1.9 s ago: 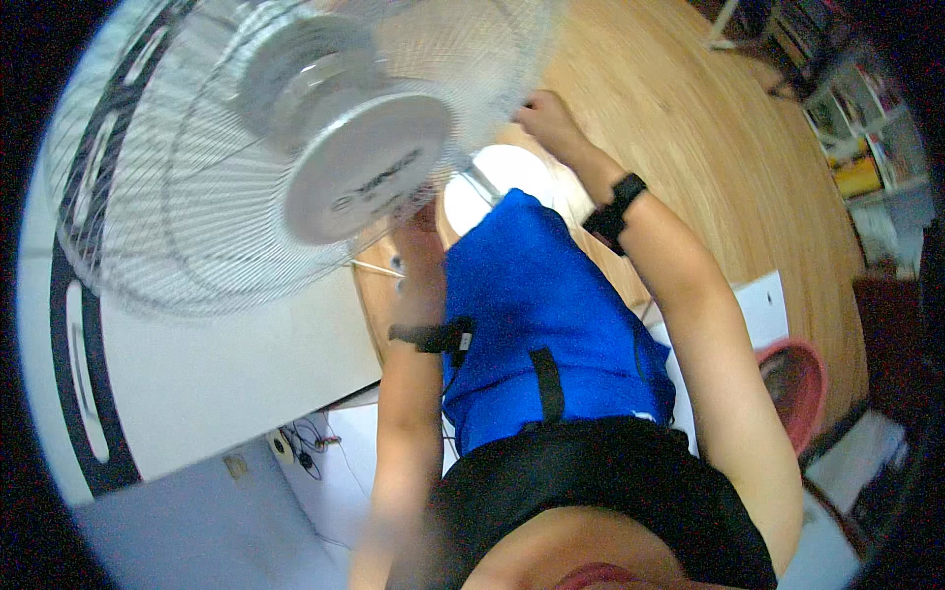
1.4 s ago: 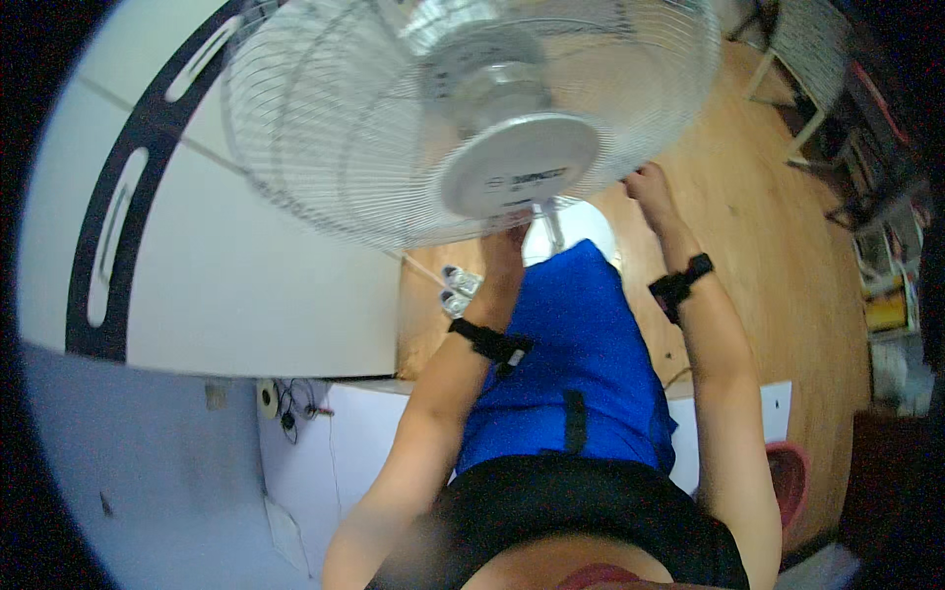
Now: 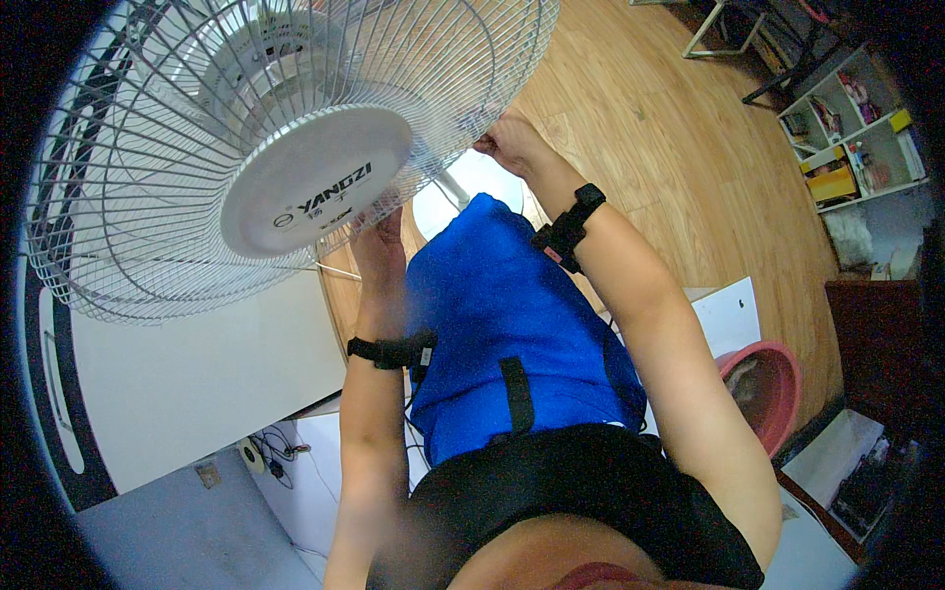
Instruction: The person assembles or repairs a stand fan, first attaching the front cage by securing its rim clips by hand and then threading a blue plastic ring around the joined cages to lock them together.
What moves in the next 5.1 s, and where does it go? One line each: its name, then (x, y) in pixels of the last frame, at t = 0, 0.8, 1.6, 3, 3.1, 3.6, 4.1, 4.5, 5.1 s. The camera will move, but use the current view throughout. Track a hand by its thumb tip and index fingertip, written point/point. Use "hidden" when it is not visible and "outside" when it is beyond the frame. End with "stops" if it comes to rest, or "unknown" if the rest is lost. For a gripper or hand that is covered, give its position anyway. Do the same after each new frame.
white stand fan with wire cage: (292, 130) (285, 105) (285, 103) (230, 188) (229, 187) (217, 202) (244, 174) (239, 177) (151, 273)
left hand: (373, 202)/(376, 191) (377, 202)/(370, 188) (365, 203)/(361, 189) (310, 219)/(317, 211) (310, 219)/(316, 210) (316, 229)/(313, 214) (337, 219)/(327, 202) (324, 224)/(317, 213) (81, 317)/(66, 323)
right hand: (467, 127)/(462, 119) (477, 130)/(471, 129) outside (253, 280)/(255, 262) (255, 281)/(259, 263) (254, 258)/(259, 239) (272, 228)/(287, 216) (276, 208)/(288, 201) (266, 202)/(280, 193)

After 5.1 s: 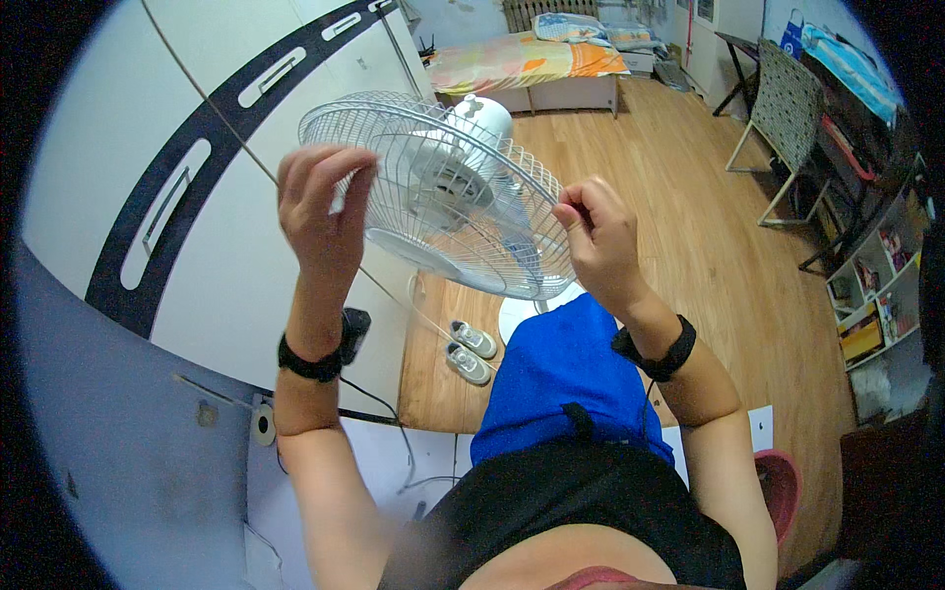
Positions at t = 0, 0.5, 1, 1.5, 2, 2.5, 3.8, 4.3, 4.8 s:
white stand fan with wire cage: (440, 195) (457, 196) (466, 204) (483, 204) (489, 206) (491, 207) (488, 210) (484, 211) (480, 211)
left hand: (371, 169)/(366, 158) (535, 191)/(551, 181) (544, 213)/(545, 202) (530, 204)/(527, 195) (517, 199)/(522, 190) (519, 197)/(522, 190) (526, 195)/(529, 185) (528, 195)/(531, 184) (528, 204)/(552, 176)
right hand: (557, 207)/(566, 208) (559, 207)/(566, 205) (546, 219)/(544, 209) (585, 205)/(583, 206) (592, 212)/(594, 211) (579, 225)/(582, 222) (564, 225)/(563, 220) (557, 236)/(558, 228) (555, 222)/(557, 219)

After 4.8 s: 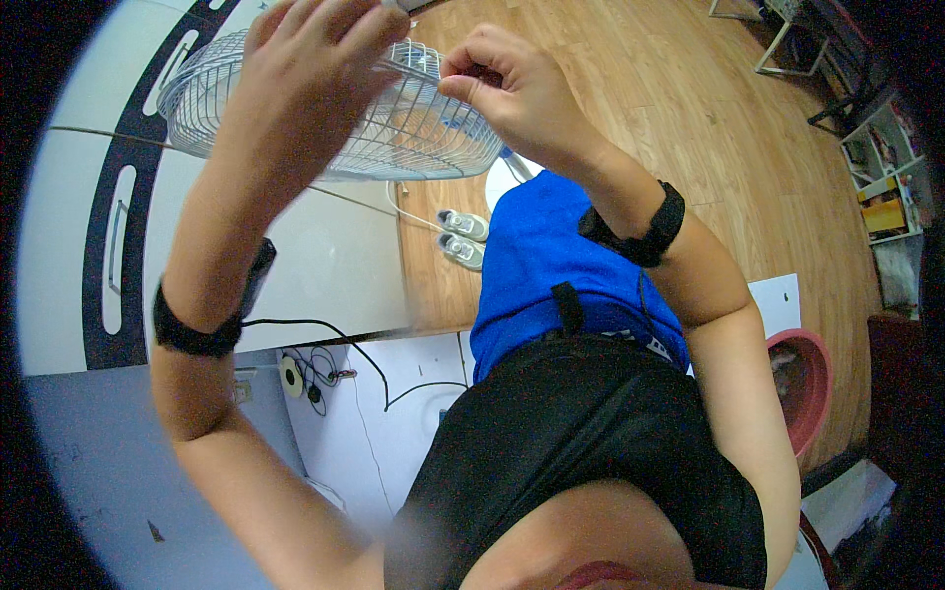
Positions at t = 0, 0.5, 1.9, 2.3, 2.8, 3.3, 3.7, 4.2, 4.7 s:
white stand fan with wire cage: (337, 108) (338, 100) (355, 102) (356, 101) (360, 96) (377, 87) (374, 92) (366, 86) (363, 87)
left hand: (388, 76)/(399, 32) (411, 112)/(429, 81) (413, 118)/(413, 93) (425, 109)/(419, 99) (439, 75)/(448, 62) (454, 54)/(455, 42) (452, 34)/(463, 17) (457, 12)/outside (461, 8)/outside
right hand: (450, 82)/(453, 79) (440, 80)/(445, 76) (431, 79)/(433, 78) (433, 81)/(439, 79) (458, 71)/(455, 64) (487, 66)/(487, 54) (478, 70)/(475, 69) (463, 32)/(455, 44) (462, 27)/(447, 34)

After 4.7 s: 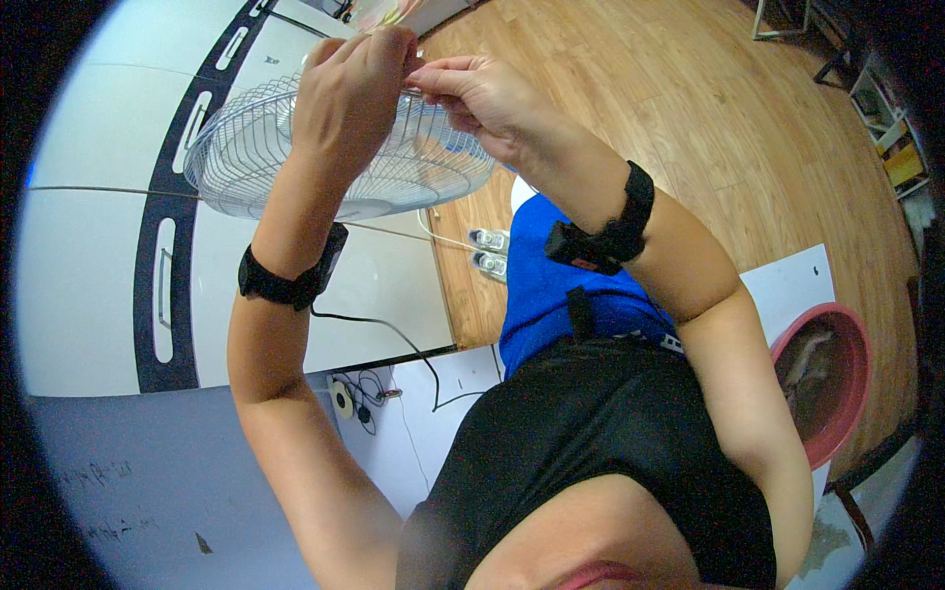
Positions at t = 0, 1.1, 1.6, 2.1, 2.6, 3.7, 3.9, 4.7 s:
left hand: (405, 61)/(403, 43) (383, 74)/(383, 62) (386, 87)/(380, 80) (390, 81)/(385, 70) (390, 79)/(387, 69) (382, 62)/(389, 49) (385, 57)/(392, 44) (378, 54)/(373, 42)
right hand: (411, 76)/(403, 84) (396, 72)/(393, 79) (397, 80)/(390, 88) (402, 72)/(405, 80) (400, 79)/(398, 84) (418, 76)/(418, 82) (428, 79)/(425, 83) (446, 86)/(430, 80)

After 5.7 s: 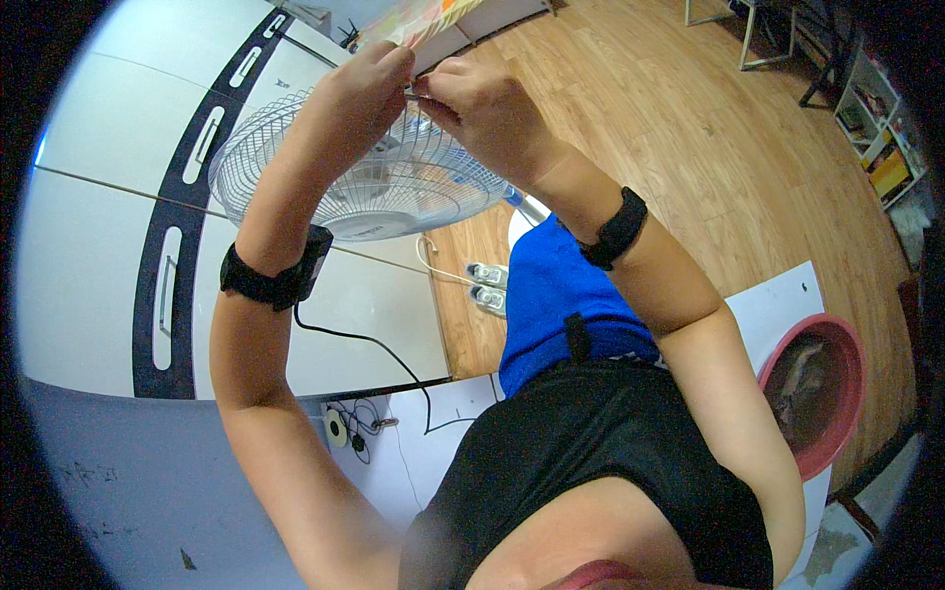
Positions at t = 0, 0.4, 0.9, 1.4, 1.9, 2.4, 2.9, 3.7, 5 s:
left hand: (402, 80)/(404, 68) (394, 83)/(399, 71) (409, 92)/(400, 81) (398, 68)/(397, 53) (409, 87)/(407, 77) (410, 96)/(403, 87) (405, 95)/(405, 90) (402, 111)/(400, 90) (333, 122)/(331, 99)
right hand: (434, 102)/(437, 98) (456, 89)/(453, 82) (427, 81)/(418, 90) (414, 83)/(406, 90) (421, 84)/(416, 89) (422, 85)/(417, 92) (420, 92)/(423, 100) (411, 96)/(402, 100) (454, 100)/(452, 95)

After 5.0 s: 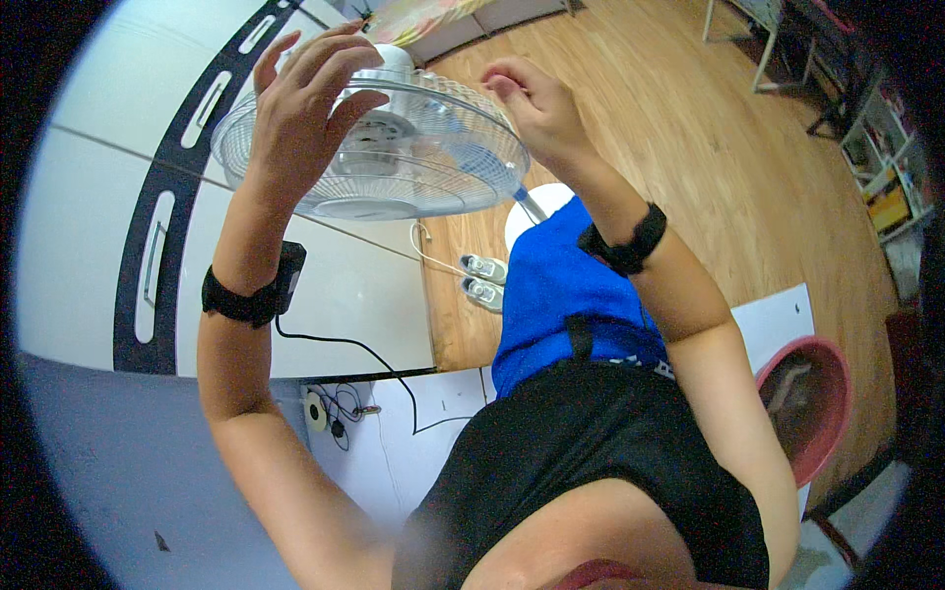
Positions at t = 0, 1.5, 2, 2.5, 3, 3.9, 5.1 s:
white stand fan with wire cage: (374, 145) (397, 114) (400, 97) (409, 85) (407, 92) (406, 114) (408, 111)
left hand: (363, 83)/(366, 58) (343, 203)/(365, 179) (349, 210)/(365, 188) (370, 221)/(382, 208) (372, 225)/(380, 215) (345, 231)/(362, 216) (337, 218)/(352, 209)
right hand: (490, 80)/(487, 75) (493, 168)/(541, 95) (532, 111)/(557, 56) (564, 53)/(563, 21) (560, 41)/(553, 13) (550, 86)/(563, 41) (536, 117)/(564, 66)

